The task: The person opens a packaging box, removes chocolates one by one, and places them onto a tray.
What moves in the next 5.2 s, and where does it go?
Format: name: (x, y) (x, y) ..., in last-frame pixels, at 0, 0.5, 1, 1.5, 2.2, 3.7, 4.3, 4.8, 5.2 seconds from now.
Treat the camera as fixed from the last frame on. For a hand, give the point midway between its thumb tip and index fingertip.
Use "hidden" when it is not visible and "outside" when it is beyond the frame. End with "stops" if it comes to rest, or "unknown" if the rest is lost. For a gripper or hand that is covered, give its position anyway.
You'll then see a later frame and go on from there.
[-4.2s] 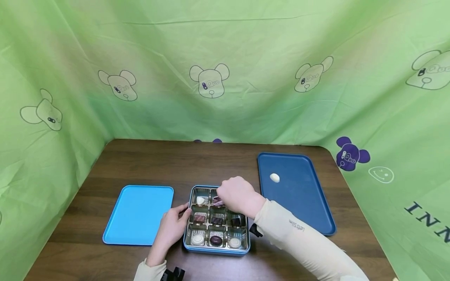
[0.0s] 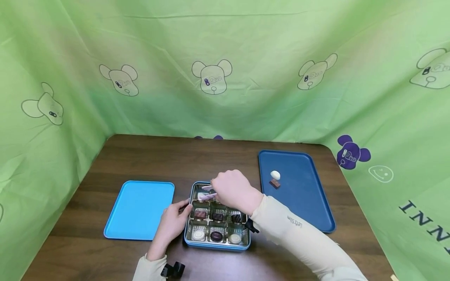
pink plastic tongs: (210, 193) (206, 194) (201, 196) (200, 197) (200, 197) (219, 184) (260, 175) (283, 184) (284, 193)
white heart-shaped chocolate: (200, 196) (200, 196) (200, 196) (200, 196) (199, 196) (210, 183) (250, 173) (273, 182) (276, 191)
right hand: (230, 192) (226, 190) (219, 193) (215, 195) (217, 195) (239, 188) (277, 178) (297, 186) (300, 197)

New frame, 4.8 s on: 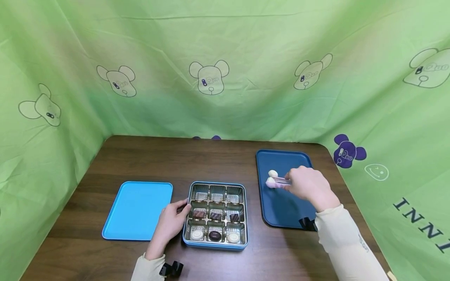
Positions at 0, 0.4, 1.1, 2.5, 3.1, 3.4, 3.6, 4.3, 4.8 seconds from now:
pink plastic tongs: (281, 183) (282, 192) (284, 192) (235, 202) (208, 207) (204, 208) (200, 210) (196, 213) (196, 214)
white heart-shaped chocolate: (271, 181) (273, 190) (276, 192) hidden (276, 191) stops
right hand: (295, 185) (298, 195) (302, 196) (255, 204) (227, 208) (226, 208) (223, 208) (211, 214) (213, 213)

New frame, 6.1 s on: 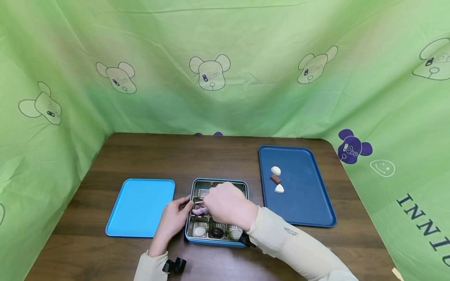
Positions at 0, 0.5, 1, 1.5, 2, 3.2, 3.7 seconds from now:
pink plastic tongs: (201, 208) (210, 198) (231, 178) (256, 170) (284, 166) (293, 180) (282, 162)
rectangular milk chocolate: (199, 207) (203, 196) (223, 176) (247, 167) (276, 163) (286, 179) (286, 180)
right hand: (226, 208) (233, 200) (250, 181) (272, 172) (300, 168) (310, 182) (299, 164)

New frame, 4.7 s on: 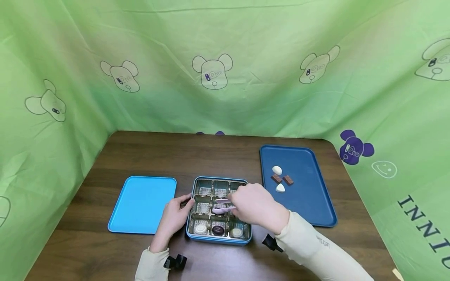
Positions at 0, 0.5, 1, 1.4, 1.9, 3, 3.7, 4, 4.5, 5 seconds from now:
pink plastic tongs: (225, 206) (221, 208) (218, 209) (217, 209) (220, 209) (228, 198) (259, 181) (275, 176) (298, 175) (310, 176)
rectangular dark chocolate: (219, 211) (219, 211) (219, 211) (219, 211) (218, 208) (223, 197) (249, 177) (266, 173) (289, 171) (301, 173)
right hand: (245, 208) (245, 209) (239, 210) (241, 209) (245, 209) (251, 201) (276, 183) (292, 180) (315, 178) (326, 179)

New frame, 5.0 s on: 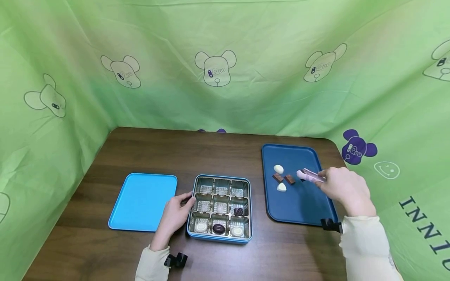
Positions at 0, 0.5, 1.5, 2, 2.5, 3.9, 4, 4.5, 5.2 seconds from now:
pink plastic tongs: (311, 176) (310, 182) (293, 171) (252, 193) (248, 205) (240, 208) (240, 209) (242, 206) (252, 196)
rectangular dark chocolate: (302, 173) (303, 181) stops
rectangular dark chocolate: (238, 211) (238, 211) (238, 211) (238, 211) (238, 211) (238, 208) (238, 208) (238, 205) (246, 196)
right hand: (328, 179) (326, 184) (312, 175) (270, 194) (267, 206) (262, 205) (262, 205) (266, 207) (273, 200)

